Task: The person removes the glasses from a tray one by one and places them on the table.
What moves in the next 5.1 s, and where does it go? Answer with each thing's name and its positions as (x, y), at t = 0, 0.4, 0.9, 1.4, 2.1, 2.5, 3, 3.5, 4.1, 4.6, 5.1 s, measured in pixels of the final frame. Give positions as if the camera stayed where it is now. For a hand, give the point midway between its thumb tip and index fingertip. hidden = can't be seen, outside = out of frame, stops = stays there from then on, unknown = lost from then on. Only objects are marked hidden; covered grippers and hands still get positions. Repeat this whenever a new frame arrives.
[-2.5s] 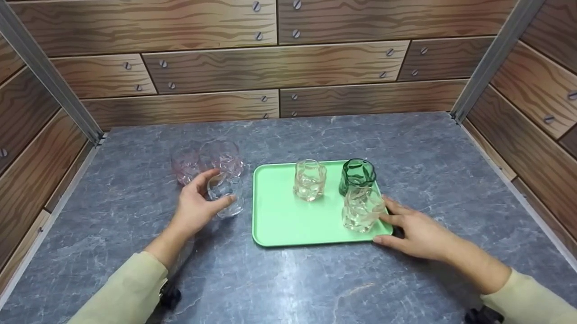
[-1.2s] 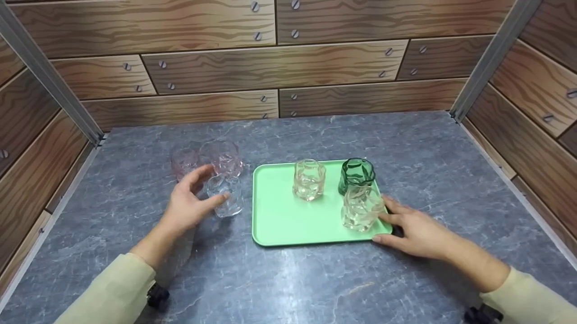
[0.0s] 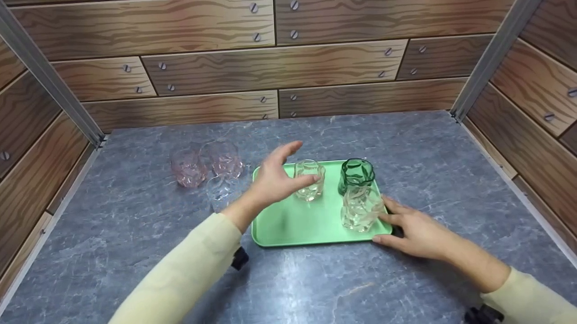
pale pink faceted glass: (309, 180) (309, 180) (309, 180) (309, 180) (309, 180) (310, 181) (303, 169) (282, 161) (230, 156) (186, 162) (170, 176)
left hand: (317, 163) (319, 168) (323, 174) (323, 174) (324, 175) (325, 174) (319, 163) (299, 155) (248, 149) (205, 153) (187, 168)

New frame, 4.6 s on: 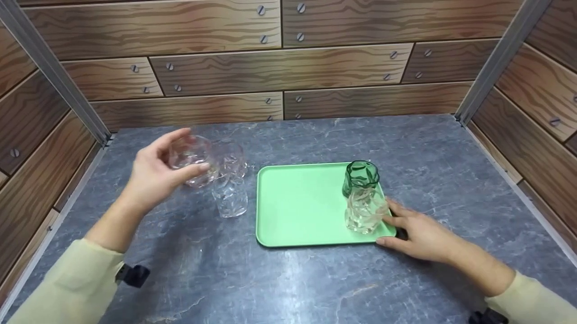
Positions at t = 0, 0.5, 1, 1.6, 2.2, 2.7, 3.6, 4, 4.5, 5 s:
pale pink faceted glass: (193, 161) (177, 175) (178, 187) (185, 196) (188, 198) stops
left hand: (211, 153) (194, 167) (193, 180) (202, 190) (204, 191) (205, 192) (205, 193) (202, 194) (192, 187) (222, 168)

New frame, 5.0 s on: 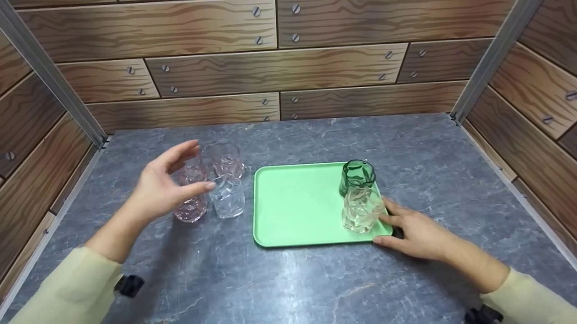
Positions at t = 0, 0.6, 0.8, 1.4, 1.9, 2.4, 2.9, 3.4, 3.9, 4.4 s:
pale pink faceted glass: (362, 211) (362, 211) (362, 211) (362, 211) (362, 211) (363, 209) (363, 209) (359, 212) (354, 214) (343, 212)
left hand: (218, 168) (297, 171) (320, 179) (352, 199) (367, 205) (374, 207) (373, 205) (369, 208) (366, 209) (354, 206)

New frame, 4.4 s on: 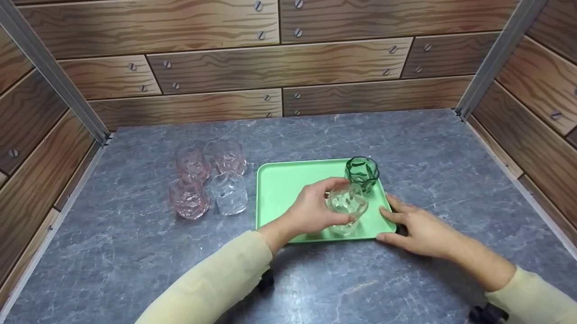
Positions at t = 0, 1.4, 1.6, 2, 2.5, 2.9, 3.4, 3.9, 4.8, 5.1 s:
pale pink faceted glass: (346, 209) (277, 188) (265, 191) (247, 201) (232, 216) (228, 223) (229, 231) stops
left hand: (358, 203) (290, 185) (277, 188) (260, 197) (246, 211) (242, 218) (242, 226) stops

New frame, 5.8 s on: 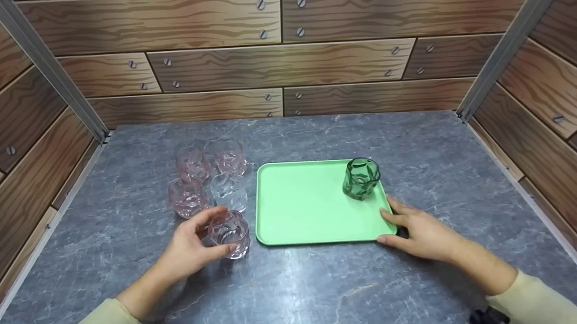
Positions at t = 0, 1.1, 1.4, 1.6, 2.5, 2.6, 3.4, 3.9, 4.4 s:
dark tinted faceted glass: (361, 178) (361, 178) (361, 178) (361, 178) (361, 178) (361, 178) (364, 177) (364, 176) (351, 163)
left hand: (242, 230) (262, 184) (318, 163) (346, 159) (385, 169) (383, 170) (376, 173) (376, 172) (367, 157)

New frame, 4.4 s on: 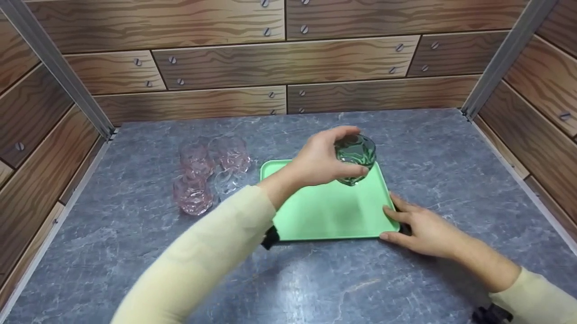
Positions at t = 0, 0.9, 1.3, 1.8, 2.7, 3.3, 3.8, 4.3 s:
dark tinted faceted glass: (354, 159) (258, 162) (220, 177) (189, 200) (182, 225) (184, 233) stops
left hand: (370, 154) (276, 159) (239, 176) (207, 196) (200, 219) (201, 227) stops

